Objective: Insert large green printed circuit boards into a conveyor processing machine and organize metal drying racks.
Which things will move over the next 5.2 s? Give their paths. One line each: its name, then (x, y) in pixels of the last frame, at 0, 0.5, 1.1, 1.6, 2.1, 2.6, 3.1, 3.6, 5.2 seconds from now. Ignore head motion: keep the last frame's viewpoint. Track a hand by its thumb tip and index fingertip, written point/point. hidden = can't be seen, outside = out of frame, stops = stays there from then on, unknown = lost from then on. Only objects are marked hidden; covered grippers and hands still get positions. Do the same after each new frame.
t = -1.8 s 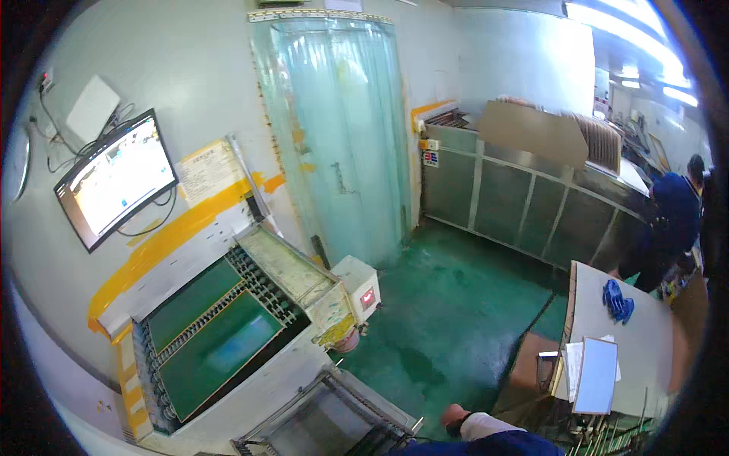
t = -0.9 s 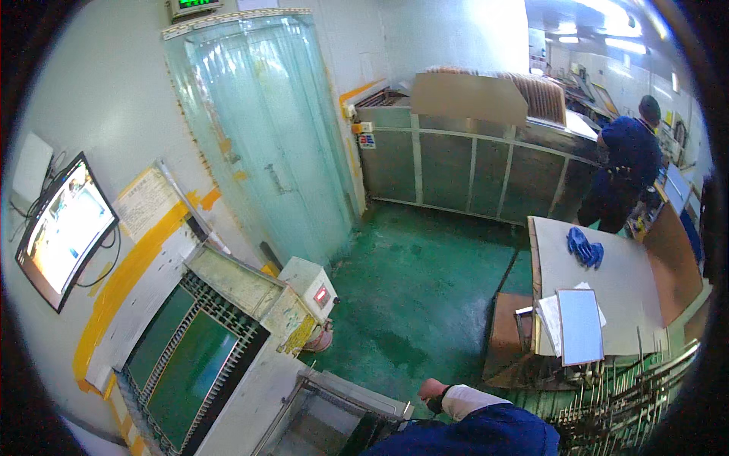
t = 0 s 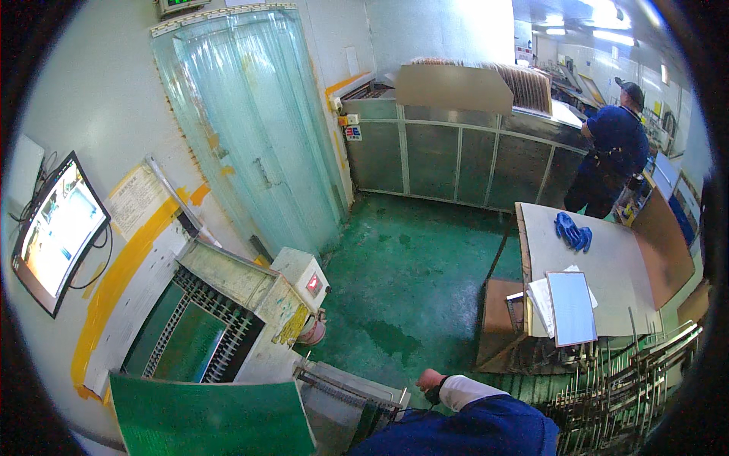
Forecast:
large green circuit board: (212, 418) (254, 410) (242, 399) (232, 393) (225, 398) (222, 400) (218, 398) (219, 395) (218, 386)
left hand: outside (276, 451)/(276, 448) (264, 448)/(262, 440) (261, 445)/(251, 434) (254, 442)/(241, 431) (244, 436)/(243, 432) (234, 432)/(238, 432) (226, 424)/(234, 422) (229, 427)/(227, 421)
right hand: (421, 389)/(421, 386) (427, 387)/(427, 383) (433, 388)/(438, 384) (441, 391)/(441, 386) (439, 393)/(439, 388) (441, 392)/(442, 389) (436, 393)/(438, 389) stops

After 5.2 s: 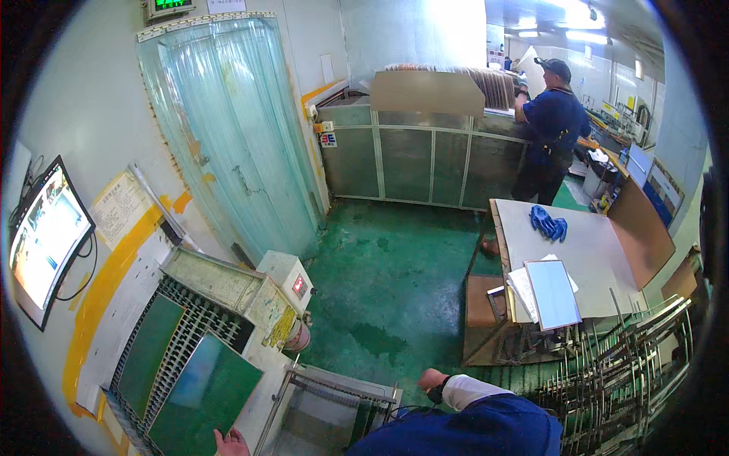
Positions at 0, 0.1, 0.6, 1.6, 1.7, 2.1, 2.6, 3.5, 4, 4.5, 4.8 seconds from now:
large green circuit board: (205, 397) (201, 399) (205, 400) (174, 394) (171, 395) (171, 387) (175, 376) (165, 376) stops
left hand: (222, 438)/(219, 432) (219, 435)/(219, 431) (214, 434)/(220, 430) (215, 404)/(198, 397) (211, 399)/(195, 392) (205, 394)/(189, 388) (208, 391)/(198, 386) (334, 448)/(334, 444) (334, 451)/(335, 448) outside outside
right hand: (421, 389)/(421, 386) (422, 389)/(422, 385) (424, 386)/(424, 384) (433, 380)/(434, 378) (434, 381)/(436, 378) (440, 391)/(440, 387) (428, 387)/(430, 384) (413, 383)/(413, 381) (412, 382)/(415, 382) (413, 383)/(415, 381) (408, 386)/(409, 383)

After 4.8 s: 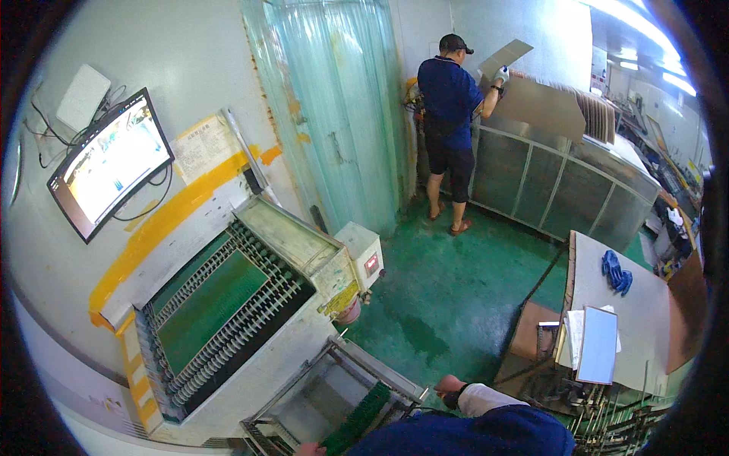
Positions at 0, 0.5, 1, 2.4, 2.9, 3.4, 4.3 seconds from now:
large green circuit board: (355, 420) (229, 369) (249, 374) (235, 347) (235, 343) (213, 314) (213, 314)
left hand: (324, 449)/(323, 446) (253, 426)/(247, 416) (253, 401)/(252, 393) (248, 361)/(257, 360) (248, 360)/(262, 363) (317, 443)/(322, 445) (358, 455)/(353, 454)
right hand: (437, 393)/(439, 390) (441, 392)/(440, 389) (442, 377)/(442, 383) (452, 385)/(455, 388) (453, 384)/(454, 389) (435, 391)/(441, 396) (413, 401)/(426, 403)

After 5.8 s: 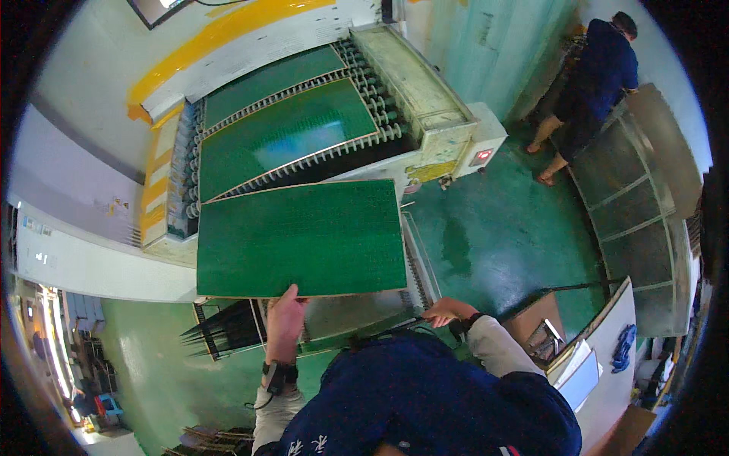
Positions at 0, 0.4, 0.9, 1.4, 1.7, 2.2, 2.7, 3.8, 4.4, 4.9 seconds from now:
large green circuit board: (300, 239) (300, 222) (297, 210) (297, 199) (297, 196) (290, 189) (287, 188) (291, 177) (287, 168) (284, 146)
left hand: (295, 289)/(291, 277) (302, 269)/(298, 261) (301, 249)/(305, 244) (299, 238)/(304, 235) (298, 235)/(303, 232) (287, 225)/(296, 226) (276, 234)/(285, 235) (278, 217)/(288, 218) (270, 219)/(278, 219) (302, 261)/(308, 259)
right hand: (424, 316)/(432, 323) (425, 315)/(432, 322) (425, 313)/(433, 319) (426, 314)/(432, 320) (426, 314)/(435, 321) (466, 248)/(466, 252) (480, 195)/(478, 199) (482, 188)/(480, 193) (475, 172)/(474, 173) (481, 173)/(480, 172)

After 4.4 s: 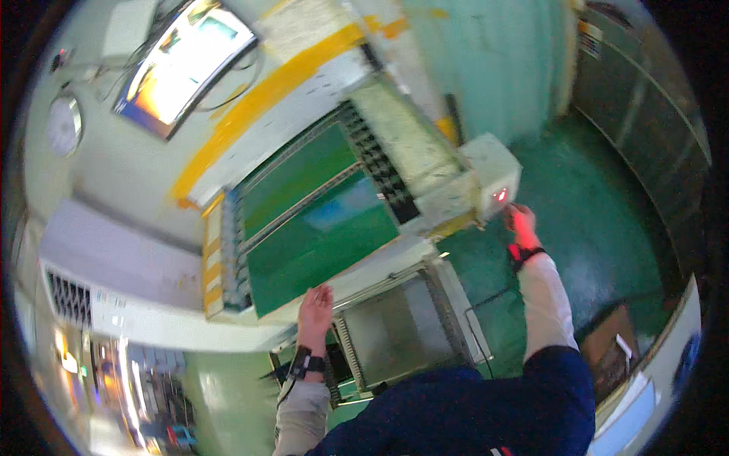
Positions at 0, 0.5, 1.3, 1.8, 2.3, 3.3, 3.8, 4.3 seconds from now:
large green circuit board: (321, 239) (314, 221) stops
left hand: (307, 291)/(314, 290) (338, 325)/(344, 322) (364, 388)/(372, 392) (372, 388)/(379, 393) (367, 394)/(373, 396) (365, 390)/(367, 393) stops
right hand: (510, 205)/(510, 205) (520, 202)/(520, 201) (531, 192)/(530, 195) (522, 198)/(525, 197) (516, 201)/(517, 204) (512, 205)/(513, 205) stops

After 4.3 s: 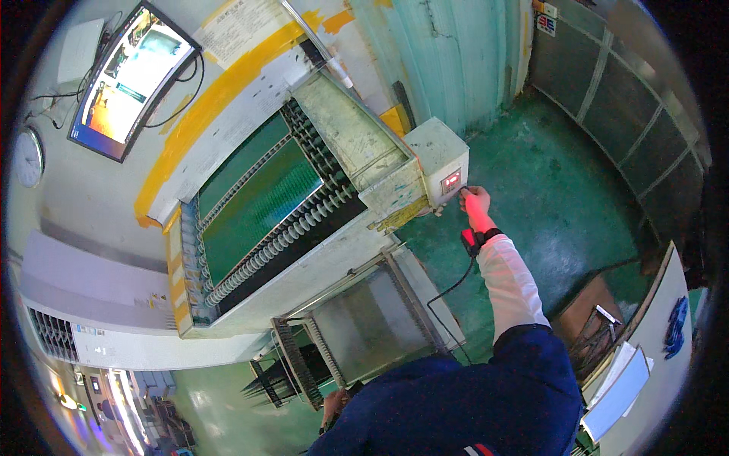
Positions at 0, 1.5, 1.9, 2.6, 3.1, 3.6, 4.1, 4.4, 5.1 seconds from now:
large green circuit board: hidden hidden hidden hidden hidden (289, 333) (280, 265) (277, 241) (270, 231)
left hand: (346, 393)/(344, 394) (341, 393)/(343, 397) (342, 389)/(344, 395) (353, 387)/(349, 375) (363, 378)/(363, 378) (262, 374)/(261, 370) (256, 313)/(262, 315) (263, 284)/(270, 282) (283, 270)/(268, 260)
right hand: (463, 189)/(466, 190) (462, 191)/(463, 193) (462, 190)/(463, 191) (454, 279)/(457, 282) (483, 317)/(484, 319) (477, 316)/(480, 319) (482, 323)/(483, 325) (491, 332)/(493, 333) (498, 331)/(500, 330)

